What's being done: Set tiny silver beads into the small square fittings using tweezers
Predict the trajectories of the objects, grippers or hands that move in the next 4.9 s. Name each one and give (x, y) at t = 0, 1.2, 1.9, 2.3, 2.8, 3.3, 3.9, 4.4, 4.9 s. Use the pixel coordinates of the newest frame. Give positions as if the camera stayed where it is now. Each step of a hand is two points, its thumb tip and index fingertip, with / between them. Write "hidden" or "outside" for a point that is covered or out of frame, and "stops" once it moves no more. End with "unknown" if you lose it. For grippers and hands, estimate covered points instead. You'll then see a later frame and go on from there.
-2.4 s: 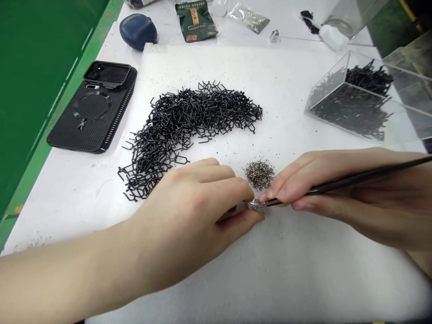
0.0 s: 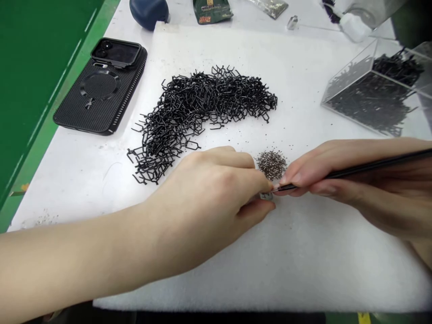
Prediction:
black tweezers: (358, 171) (360, 172) (362, 170) (363, 169) (361, 169) (370, 158) (383, 142) (390, 152) (374, 171)
right hand: (289, 188)/(293, 189) (286, 186)/(293, 191) (289, 188)/(292, 191) (289, 183)/(293, 187) (294, 181)/(299, 190) unknown

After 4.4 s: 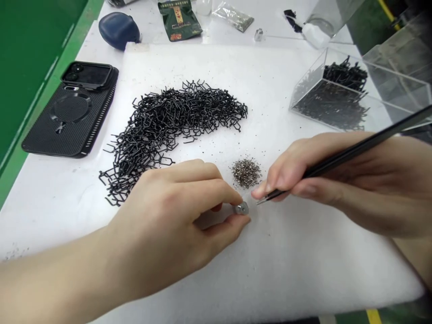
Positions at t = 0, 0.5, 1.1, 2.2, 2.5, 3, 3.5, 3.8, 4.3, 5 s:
black tweezers: (348, 155) (333, 175) (356, 149) (301, 174) stops
small square metal fitting: (242, 209) (244, 210) (241, 211) (240, 197) (242, 188) (224, 159) (226, 144) (225, 135) (228, 145) (229, 151)
small bent black wire piece: hidden hidden hidden (232, 121) (239, 121) (250, 133) (269, 134) (263, 141) (258, 147) (258, 155)
left hand: (228, 202)/(234, 215) (231, 202)/(234, 216) (230, 204)/(237, 214) (238, 212)/(253, 207) (245, 212)/(267, 184) (259, 206)/(232, 153) (270, 166)/(239, 126) unknown
right hand: (267, 190)/(278, 197) (259, 211)/(260, 217) (281, 171)/(288, 170) (238, 125)/(233, 130) (253, 122)/(243, 124) (251, 137)/(250, 141) unknown

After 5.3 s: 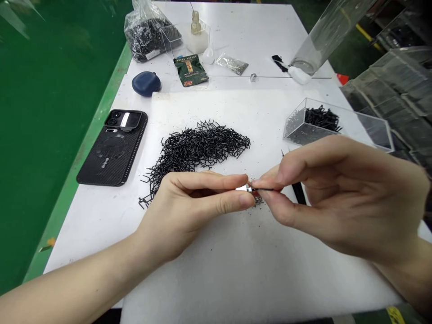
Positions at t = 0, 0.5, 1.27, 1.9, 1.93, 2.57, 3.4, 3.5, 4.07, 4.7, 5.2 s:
black tweezers: (298, 193) (298, 193) (298, 193) (298, 193) (298, 193) (298, 193) (298, 193) (298, 193) (431, 102) (332, 165) (327, 171)
small square metal fitting: (244, 188) (245, 190) (245, 202) (251, 222) (251, 223) (256, 239) (256, 239) (256, 239) (251, 241) (249, 226) (249, 228)
small bent black wire piece: (265, 190) (264, 190) (287, 147) (282, 153) (281, 154) (279, 161) hidden hidden hidden hidden hidden
left hand: (281, 199)/(250, 184) (273, 204)/(249, 181) (264, 209)/(276, 210) (270, 244)/(305, 190) (267, 240)/(308, 179) (224, 198)/(279, 169) (245, 206)/(265, 208) (243, 210)/(260, 214) (238, 243)/(256, 254) (240, 220)/(252, 225) (240, 220)/(248, 233)
right hand: (260, 184)/(279, 192) (256, 188)/(283, 191) (274, 155)/(310, 134) (271, 159)/(302, 140) (270, 160)/(301, 140) (270, 169)/(303, 150) (362, 99)/(354, 105) (324, 147)/(329, 147) (361, 136)/(295, 143) (272, 193)/(270, 188) (267, 198)/(268, 190)

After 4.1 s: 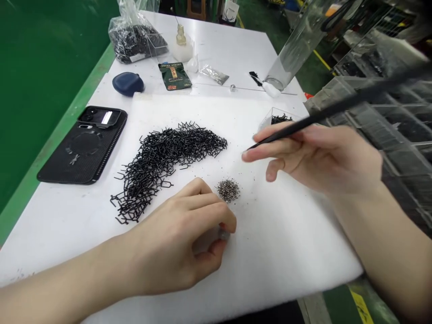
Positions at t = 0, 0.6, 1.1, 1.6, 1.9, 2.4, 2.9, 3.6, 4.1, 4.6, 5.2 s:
black tweezers: (334, 108) (286, 160) (281, 165) (280, 162) (266, 182) (269, 187) (266, 185) (269, 177) (270, 179) (267, 185) (267, 185)
small square metal fitting: (223, 234) (223, 220) (223, 222) (223, 218) (226, 216) (228, 217) stops
left hand: (212, 238)/(227, 246) (215, 215)/(225, 220) (215, 216)/(222, 227) (216, 212)/(218, 224) (223, 210)/(221, 220) (220, 210)/(218, 221) (220, 218)/(212, 240) (245, 218)/(235, 217) (222, 212)/(214, 225) (222, 213)/(213, 230) (223, 212)/(212, 231)
right hand: (298, 133)/(258, 141) (243, 188)/(241, 184) (239, 193)/(239, 185) (241, 186)/(243, 181) (235, 209)/(236, 208) (235, 220)/(232, 215) (236, 221)/(233, 214) (232, 205)/(240, 210) (233, 205)/(238, 212) (235, 214)/(235, 217) (236, 213)/(236, 218)

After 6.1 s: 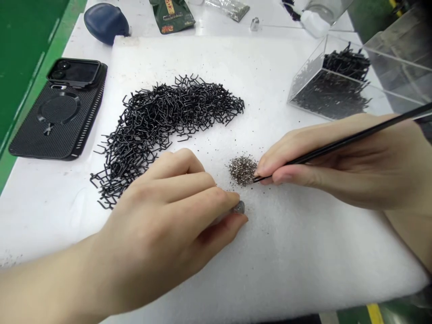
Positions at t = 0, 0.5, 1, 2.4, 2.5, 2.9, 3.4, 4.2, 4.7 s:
black tweezers: (344, 141) (341, 150) (330, 164) (332, 151) (334, 150) (327, 159) (326, 158) (325, 158) (329, 155)
left hand: (232, 199)/(227, 217) (271, 212)/(260, 208) (234, 203)/(225, 221) (234, 201)/(223, 217) (233, 200)/(223, 216) (235, 203)/(222, 221) (236, 202)/(225, 220) (234, 204)/(226, 220) (231, 204)/(222, 221)
right hand: (255, 177)/(256, 181) (260, 187)/(267, 192) (252, 210)/(259, 214) (251, 191)/(261, 202) (252, 192)/(262, 203) (251, 204)/(256, 212) (253, 201)/(258, 207) (257, 202)/(260, 210) (258, 189)/(263, 197)

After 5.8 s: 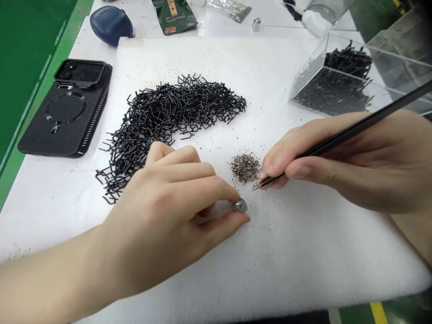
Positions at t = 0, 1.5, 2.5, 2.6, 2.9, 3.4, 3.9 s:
black tweezers: (346, 134) (328, 157) (373, 127) (376, 151) (314, 166) stops
small square metal fitting: (240, 206) (243, 206) (241, 208) (238, 205) (234, 200) (237, 195) (237, 180)
small bent black wire piece: hidden hidden hidden hidden hidden (228, 117) (270, 90)
left hand: (234, 195)/(231, 210) (236, 200)/(223, 218) (234, 201)/(231, 216) (233, 199)/(236, 211) (226, 200)/(239, 209) (232, 200)/(259, 198) (230, 196)/(262, 179)
right hand: (261, 173)/(271, 186) (255, 198)/(257, 205) (310, 147)/(296, 139) (299, 143)/(290, 138) (313, 145)/(283, 156) (236, 117)/(229, 130) (258, 109)/(261, 97)

